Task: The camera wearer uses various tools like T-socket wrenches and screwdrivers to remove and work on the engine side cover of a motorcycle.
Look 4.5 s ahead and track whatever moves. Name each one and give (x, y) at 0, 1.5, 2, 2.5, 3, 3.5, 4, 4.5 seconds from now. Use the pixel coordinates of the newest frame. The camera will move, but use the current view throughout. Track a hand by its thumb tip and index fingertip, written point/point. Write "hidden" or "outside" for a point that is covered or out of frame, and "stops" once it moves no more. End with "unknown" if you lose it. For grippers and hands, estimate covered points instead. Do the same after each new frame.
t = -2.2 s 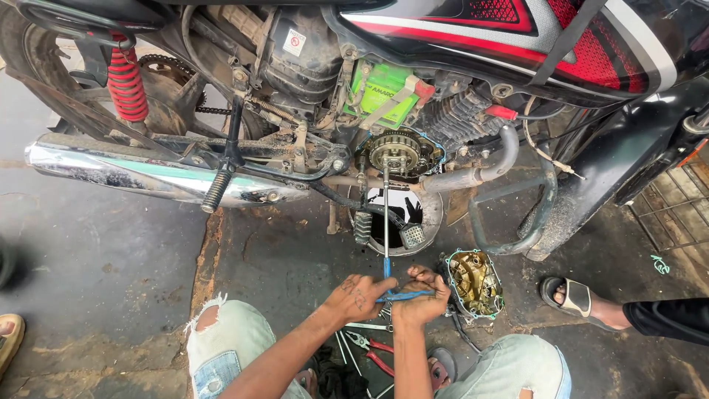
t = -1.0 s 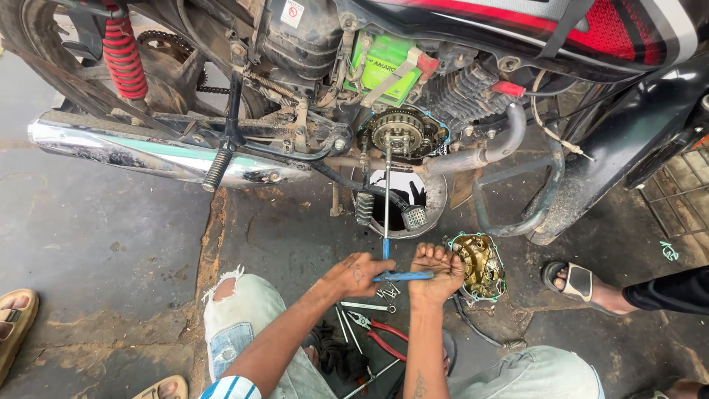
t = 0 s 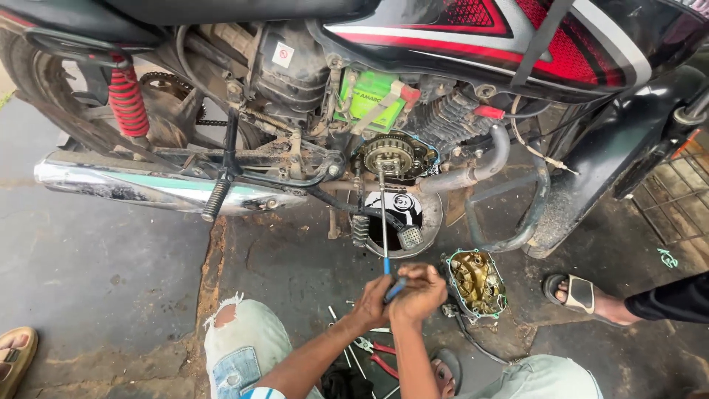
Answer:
left hand: (393, 293)/(388, 274) (381, 214)/(374, 189) (376, 303)/(394, 237) (374, 306)/(383, 285) (372, 303)/(383, 289) (369, 301)/(380, 288) (374, 301)/(384, 289) (396, 301)/(389, 287)
right hand: (432, 270)/(415, 275) (384, 279)/(377, 272) (392, 274)/(380, 269) (421, 285)/(406, 265) (439, 270)/(429, 277) (447, 268)/(437, 274) (468, 285)/(461, 291) (439, 289)/(424, 287)

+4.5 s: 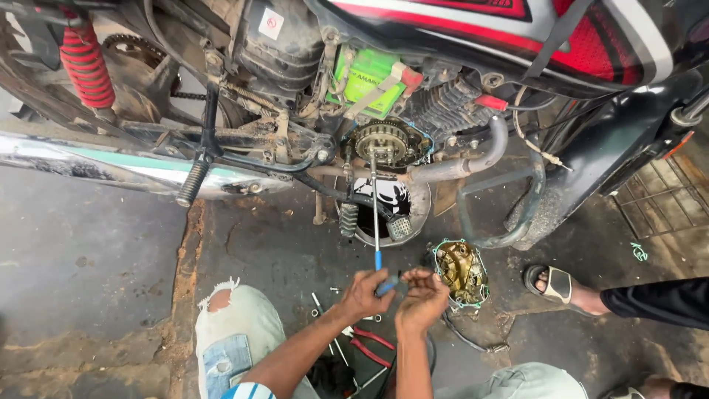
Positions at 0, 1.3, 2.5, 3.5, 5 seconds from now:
blue-handled T-socket wrench: (377, 241) (403, 238) (390, 231) (405, 238) (388, 239)
left hand: (392, 287)/(385, 274) (410, 199)/(405, 170) (371, 289)/(396, 272) (424, 282)/(419, 250) (389, 209)/(380, 183)
right hand: (437, 277)/(422, 275) (414, 262)/(403, 252) (458, 269)/(446, 271) (423, 289)/(388, 298) (380, 270)/(392, 251)

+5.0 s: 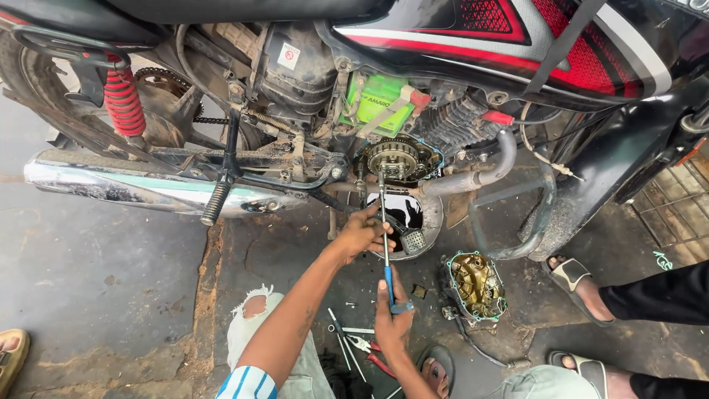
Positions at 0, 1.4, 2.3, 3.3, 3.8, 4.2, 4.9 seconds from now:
blue-handled T-socket wrench: (387, 255) (373, 246) (378, 251) (376, 244) (387, 253) (394, 252) (380, 252)
left hand: (388, 227)/(380, 202) (357, 301)/(378, 278) (363, 301)/(383, 282) (387, 300)/(390, 281) (394, 305)/(401, 262) (398, 264)/(402, 254) (390, 251)/(391, 246)
right hand: (379, 284)/(391, 267) (435, 287)/(423, 296) (434, 271)/(428, 279) (409, 259)/(390, 265) (417, 299)/(390, 313) (381, 312)/(372, 286) (375, 312)/(380, 303)

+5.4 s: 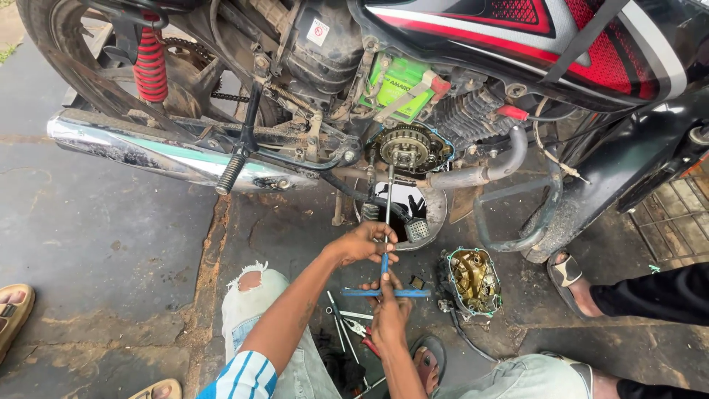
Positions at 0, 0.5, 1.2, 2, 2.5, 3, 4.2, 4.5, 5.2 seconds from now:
left hand: (392, 245)/(394, 239) (393, 244)/(396, 239) (400, 250)/(403, 234) (389, 294)/(396, 251) (383, 295)/(384, 230) (392, 294)/(391, 234) (392, 304)/(401, 246) (380, 292)/(399, 248) (379, 296)/(390, 279)
right hand: (384, 274)/(382, 266) (382, 272)/(379, 266) (385, 266)/(383, 261) (440, 254)/(402, 244) (393, 249)/(386, 243) (397, 244)/(377, 237) (406, 248)/(389, 251) (396, 249)/(383, 250) (446, 263)/(441, 269)

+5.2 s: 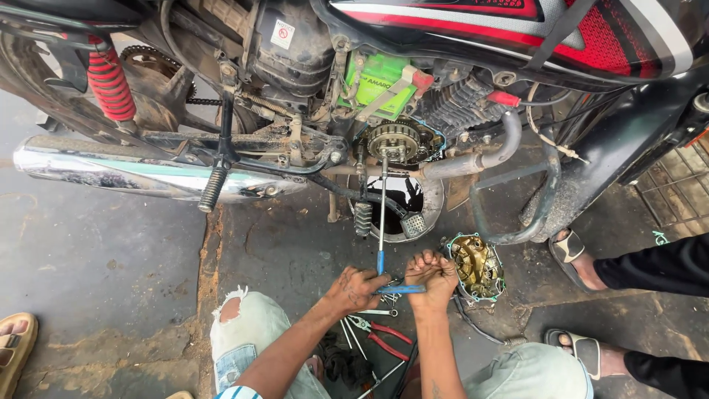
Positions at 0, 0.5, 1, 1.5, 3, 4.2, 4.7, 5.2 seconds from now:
left hand: (376, 296)/(385, 278) (371, 293)/(383, 274) (399, 278)/(400, 261) (411, 297)/(395, 222) (389, 232)/(385, 206) (359, 296)/(385, 253) (390, 291)/(402, 253) (375, 295)/(398, 270)
right hand: (442, 258)/(436, 264) (455, 260)/(451, 268) (460, 283)/(449, 285) (393, 280)/(385, 275) (379, 281)/(388, 274) (385, 267)/(393, 262) (387, 283)/(400, 300) (391, 286)/(399, 298)

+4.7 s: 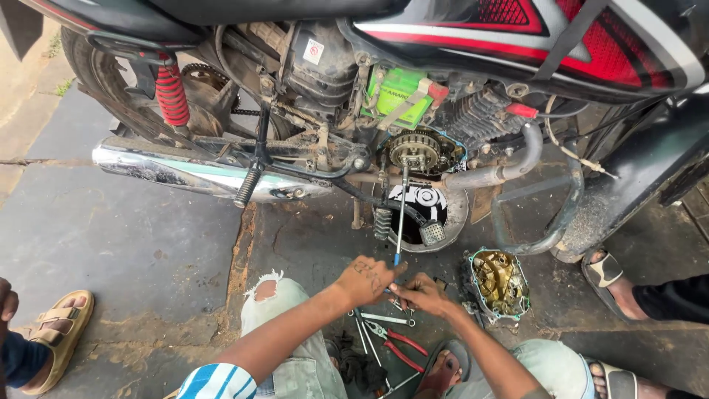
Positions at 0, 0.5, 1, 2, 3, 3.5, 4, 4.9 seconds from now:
left hand: (391, 296)/(405, 260) (377, 299)/(402, 277) (379, 295)/(403, 276) (385, 292)/(391, 289) (374, 287)/(377, 285) (369, 291)/(377, 288) (377, 296)/(392, 278) (381, 294)/(392, 284)
right hand: (390, 290)/(403, 308) (394, 292)/(402, 305) (393, 291)/(402, 305) (435, 281)/(433, 287) (440, 277)/(439, 282) (440, 304)/(437, 310) (497, 306)/(491, 309) (471, 277)/(461, 282)

